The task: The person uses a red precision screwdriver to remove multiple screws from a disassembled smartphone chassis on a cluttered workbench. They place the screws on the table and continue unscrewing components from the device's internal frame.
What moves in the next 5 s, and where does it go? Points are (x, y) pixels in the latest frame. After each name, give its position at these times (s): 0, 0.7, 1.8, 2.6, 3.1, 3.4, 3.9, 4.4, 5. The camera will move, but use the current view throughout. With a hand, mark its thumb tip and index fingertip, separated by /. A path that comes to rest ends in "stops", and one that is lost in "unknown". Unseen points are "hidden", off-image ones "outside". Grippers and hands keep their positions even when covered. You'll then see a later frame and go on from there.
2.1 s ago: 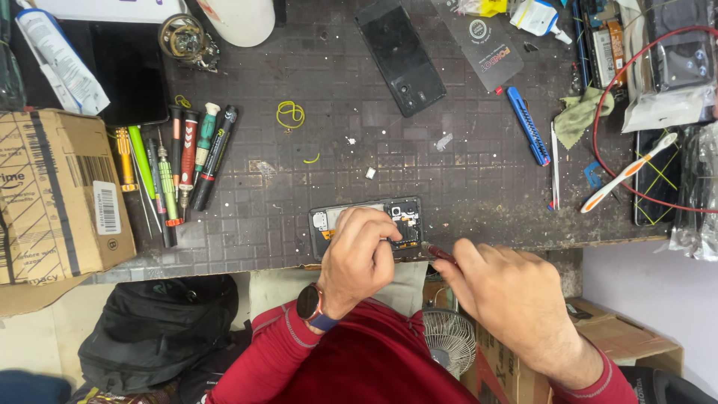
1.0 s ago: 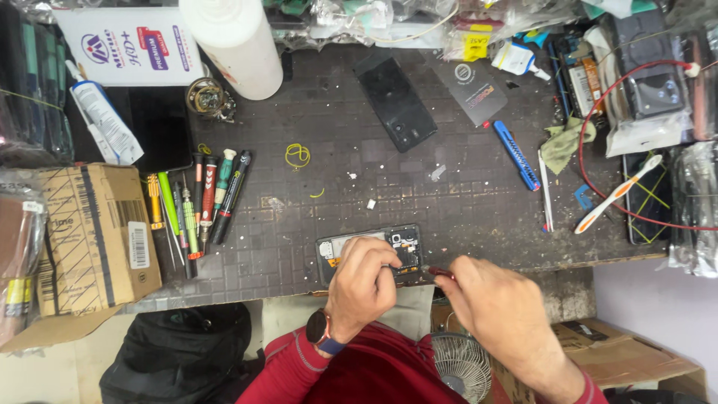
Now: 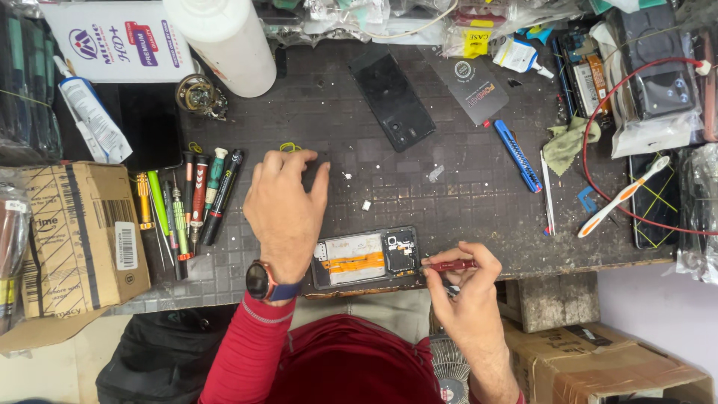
red precision screwdriver: (451, 265) (455, 265) (436, 306) (416, 324) (424, 321) (440, 290) (408, 259) (403, 261) (395, 264)
left hand: (323, 166)/(310, 157) (321, 178)/(314, 176) (354, 273)/(362, 291) (354, 270)/(361, 285) (354, 274)/(367, 288) (330, 268)/(351, 258) (345, 268)/(342, 260) (346, 265)/(343, 257) (358, 271)/(358, 257)
right hand: (429, 272)/(461, 244) (429, 271)/(475, 238) (390, 297)/(493, 298) (375, 301)/(457, 341) (386, 301)/(467, 330) (409, 278)/(491, 290) (389, 256)/(434, 252) (383, 255)/(422, 256) (381, 258)/(410, 261)

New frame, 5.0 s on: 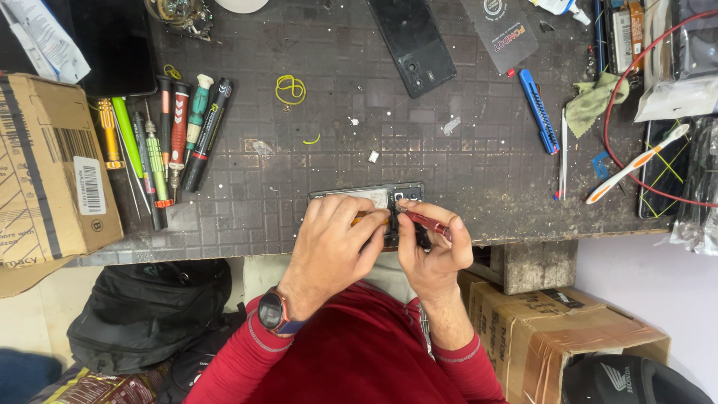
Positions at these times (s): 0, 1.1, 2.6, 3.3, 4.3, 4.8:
red precision screwdriver: (427, 223) (408, 211) (401, 215) (406, 214) (422, 227) (418, 217)
left hand: (382, 231)/(382, 214) (375, 235)/(384, 217) (371, 235)/(382, 218) (373, 236)/(385, 218) (339, 77)/(330, 77) (346, 82)/(334, 78)
right hand: (405, 216)/(454, 220) (403, 220)/(422, 206) (406, 229)/(424, 217) (416, 231)/(433, 223) (408, 227)/(426, 216) (401, 220)/(421, 202)

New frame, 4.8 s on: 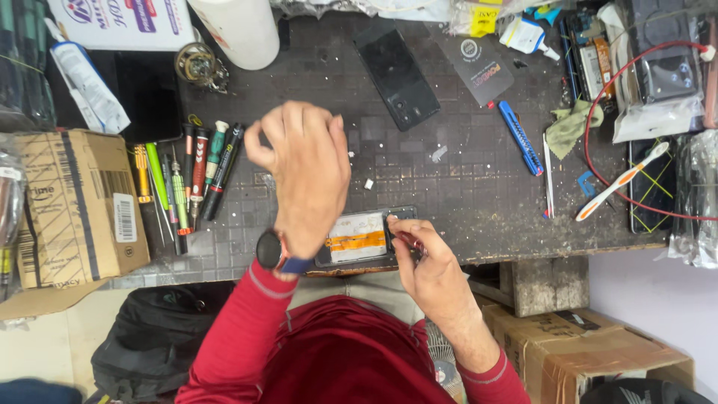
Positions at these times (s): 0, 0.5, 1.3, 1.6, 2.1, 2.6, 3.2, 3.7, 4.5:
red precision screwdriver: (408, 238) (411, 235) (452, 266) (450, 275) (474, 251) (445, 216) (437, 216) (435, 222) (423, 215)
left hand: (340, 126)/(331, 123) (332, 203)/(342, 209) (369, 246)/(379, 269) (372, 245)/(381, 265) (372, 251)/(380, 235) (387, 249)/(382, 243) (387, 249)/(381, 243) stops
right hand: (394, 241)/(409, 225) (398, 240)/(429, 209) (407, 261)/(509, 245) (405, 263)/(500, 262) (442, 244)/(538, 245) (422, 216)/(472, 204) (417, 217)/(464, 204) (413, 205)/(421, 206) (412, 221)/(448, 216)

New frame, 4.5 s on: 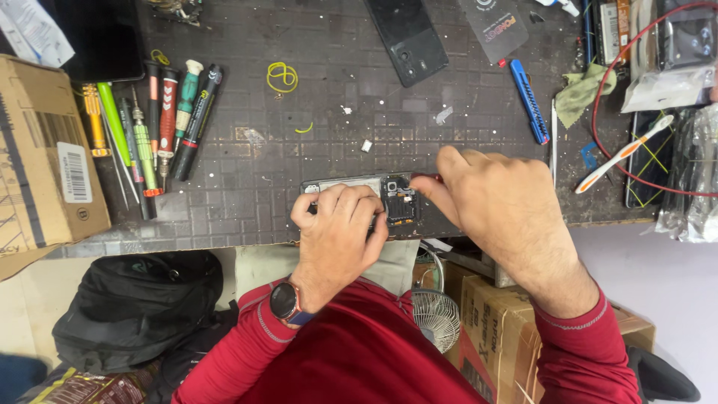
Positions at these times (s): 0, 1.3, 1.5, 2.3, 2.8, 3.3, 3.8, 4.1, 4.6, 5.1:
left hand: (382, 215)/(375, 206) (381, 221)/(394, 201) (381, 223)/(394, 200) (382, 222)/(388, 194) (348, 114)/(339, 100) (350, 111)/(342, 103) (347, 109)/(335, 99) (342, 112)/(335, 104) (333, 108)/(328, 93) (340, 105)/(331, 100)
right hand: (419, 184)/(460, 179) (421, 182)/(454, 177) (426, 179)/(458, 164) (420, 189)/(430, 170) (428, 195)/(437, 178) stops

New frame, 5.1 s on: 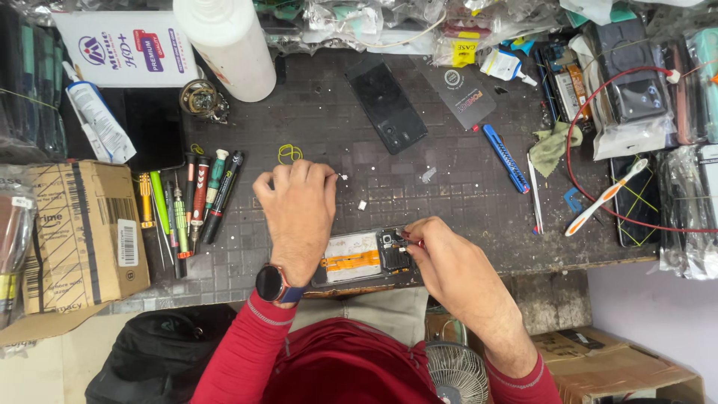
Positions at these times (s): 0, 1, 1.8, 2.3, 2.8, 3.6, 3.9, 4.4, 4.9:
red precision screwdriver: (411, 236) (427, 224) (458, 275) (460, 284) (457, 284) (483, 251) (452, 237) (433, 241) (417, 239)
left hand: (335, 178)/(328, 175) (351, 237)/(356, 243) (377, 259)/(383, 286) (379, 262)/(382, 285) (382, 261)/(383, 286) (369, 264)/(369, 259) (379, 272)/(384, 255) stops
right hand: (409, 250)/(414, 233) (409, 233)/(452, 197) (420, 274)/(520, 254) (416, 281)/(516, 265) (414, 279)/(509, 265) (448, 244)/(528, 246) (425, 237)/(484, 228) (411, 243)/(454, 230) (415, 238)/(431, 227)

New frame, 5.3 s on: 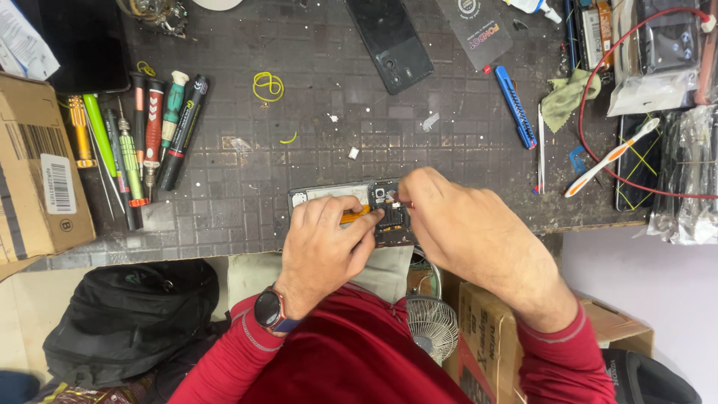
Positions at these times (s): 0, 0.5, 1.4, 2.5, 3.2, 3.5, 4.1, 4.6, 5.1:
red precision screwdriver: (405, 202) (406, 194) (411, 191) (401, 190) (401, 195) (399, 198) (398, 190) (401, 190) (416, 188)
right hand: (410, 208)/(415, 193) (410, 205)/(431, 190) (406, 198)/(437, 188) (404, 201)/(425, 193) (403, 212)/(422, 199) (402, 202)/(430, 196) (403, 203)/(421, 199) (402, 198)/(422, 192) (405, 194)/(424, 167)

